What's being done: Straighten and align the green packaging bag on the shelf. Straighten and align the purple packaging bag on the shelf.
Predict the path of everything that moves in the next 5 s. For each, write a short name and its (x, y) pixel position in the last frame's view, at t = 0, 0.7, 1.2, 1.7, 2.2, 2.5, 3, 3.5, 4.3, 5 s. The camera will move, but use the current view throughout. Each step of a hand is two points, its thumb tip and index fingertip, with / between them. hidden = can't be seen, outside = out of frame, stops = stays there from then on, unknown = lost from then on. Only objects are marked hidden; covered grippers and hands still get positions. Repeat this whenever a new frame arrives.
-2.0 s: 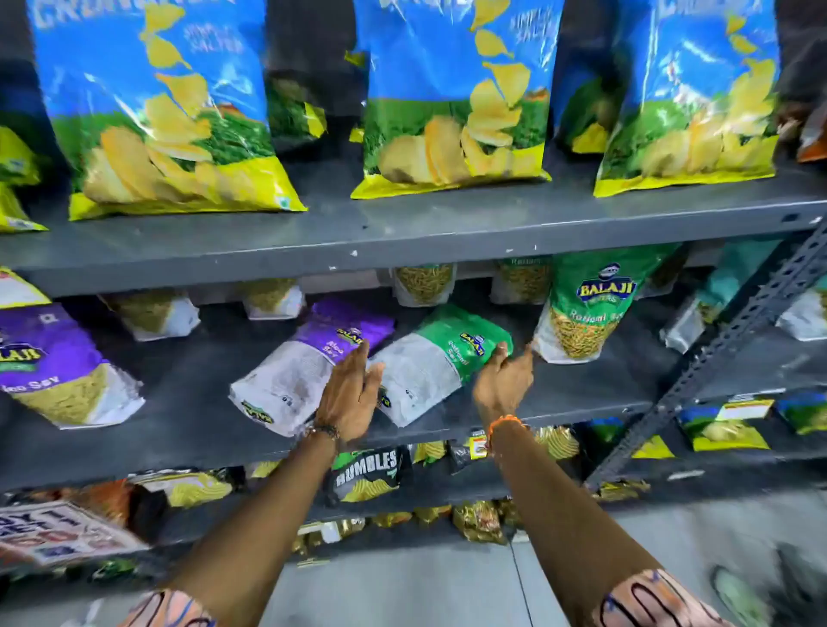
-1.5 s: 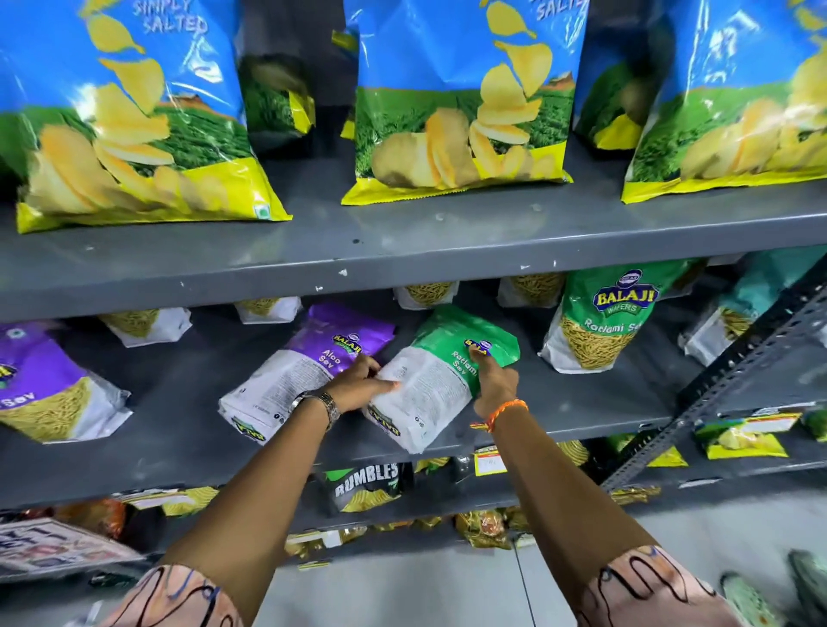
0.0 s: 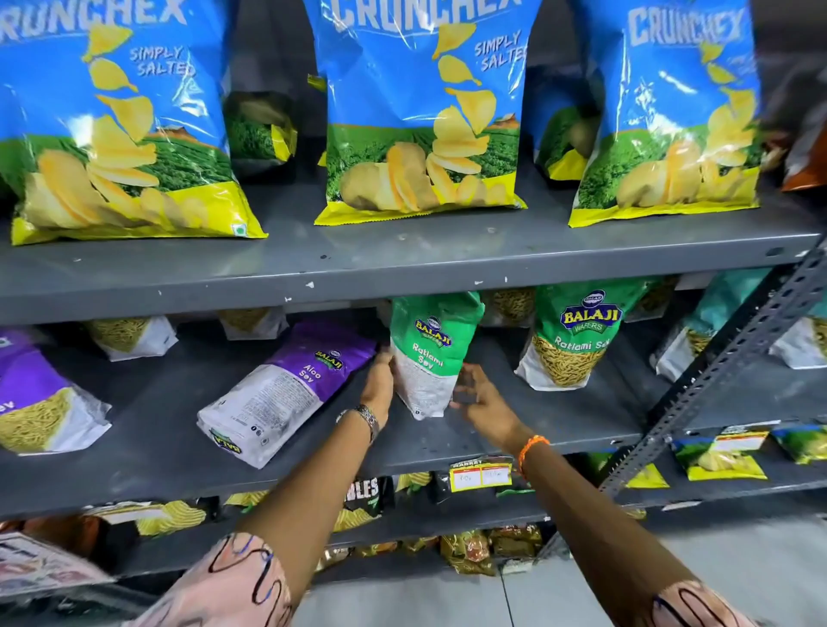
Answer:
purple Balaji Aloo Sev pouch: (287, 390) (287, 390) (287, 390) (297, 390) (263, 371) (237, 361) (235, 367) (223, 374) (227, 364) (215, 388)
left hand: (396, 354)/(407, 350) (361, 363)/(375, 369) (366, 343)/(389, 343) (254, 394)/(248, 397) (211, 423)/(204, 409) (188, 416)/(182, 396) (166, 371)/(206, 369) (156, 400)/(212, 388) (196, 418)/(179, 379) (176, 464)/(173, 418)
right hand: (458, 410)/(450, 376) (471, 378)/(466, 340) (457, 387)/(449, 356) (314, 391)/(315, 391) (262, 386)/(269, 366) (242, 380)/(248, 343) (219, 442)/(232, 398) (222, 440)/(222, 386) (231, 414)/(243, 377) (218, 456)/(248, 421)

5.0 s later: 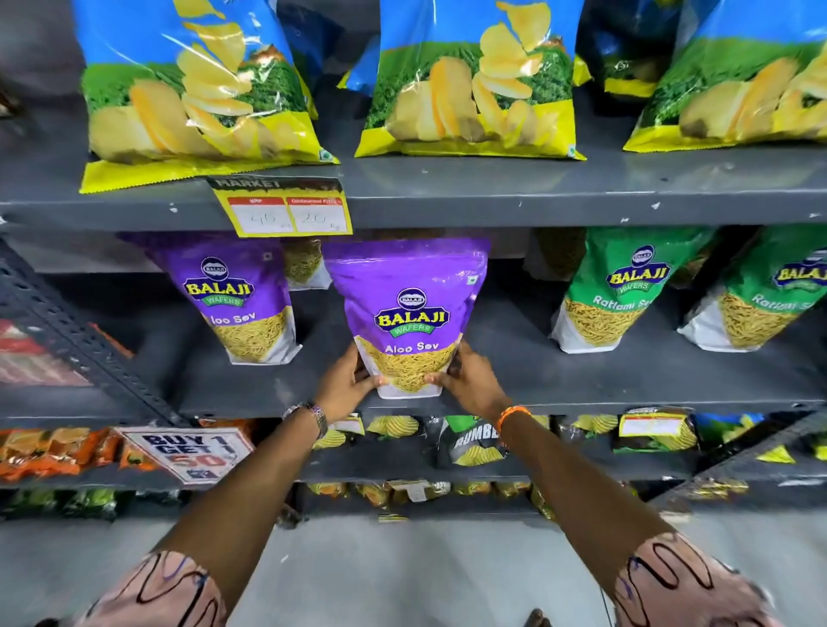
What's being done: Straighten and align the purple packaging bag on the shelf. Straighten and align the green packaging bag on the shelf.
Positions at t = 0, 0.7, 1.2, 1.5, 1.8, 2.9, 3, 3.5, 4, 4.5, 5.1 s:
green Balaji Ratlami Sev pouch: (624, 286) (624, 286) (614, 292) (613, 290) (624, 322) (633, 325) stops
green Balaji Ratlami Sev pouch: (769, 290) (769, 290) (769, 290) (769, 290) (769, 290) (775, 292) (774, 291) (818, 317) outside outside hidden
left hand: (386, 381)/(374, 341) (377, 417)/(355, 384) (583, 343)/(552, 299) (591, 343)/(564, 306) (596, 379)/(569, 346) (757, 344)/(704, 306) (753, 335)/(715, 300) (778, 367)/(736, 328) (790, 384)/(739, 332) (684, 413)/(674, 384) (217, 347)/(193, 322)
right hand: (423, 378)/(438, 351) (497, 383)/(524, 346) (626, 346)/(629, 302) (622, 340)/(626, 299) (626, 377)/(635, 336) (778, 342)/(796, 295) (777, 339)/(783, 295) (801, 364)/(795, 343) outside (719, 431)/(739, 400) (290, 379)/(288, 355)

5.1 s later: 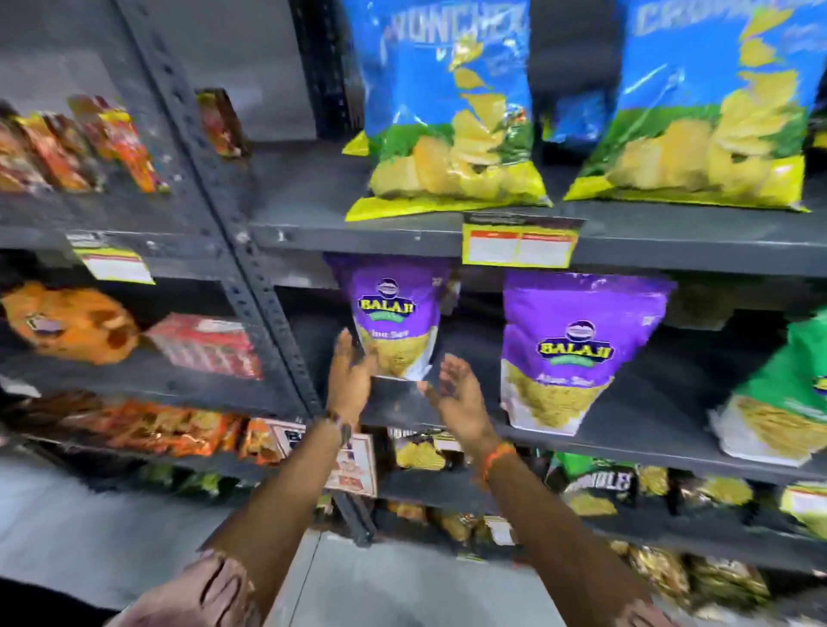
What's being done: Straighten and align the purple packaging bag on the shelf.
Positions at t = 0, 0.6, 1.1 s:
purple Balaji Aloo Sev pouch: (392, 317) (391, 328) (380, 346)
left hand: (376, 356)/(354, 333) (370, 336)/(364, 336) (355, 348)/(352, 351)
right hand: (438, 394)/(438, 371) (404, 369)/(415, 349) (389, 384)/(406, 358)

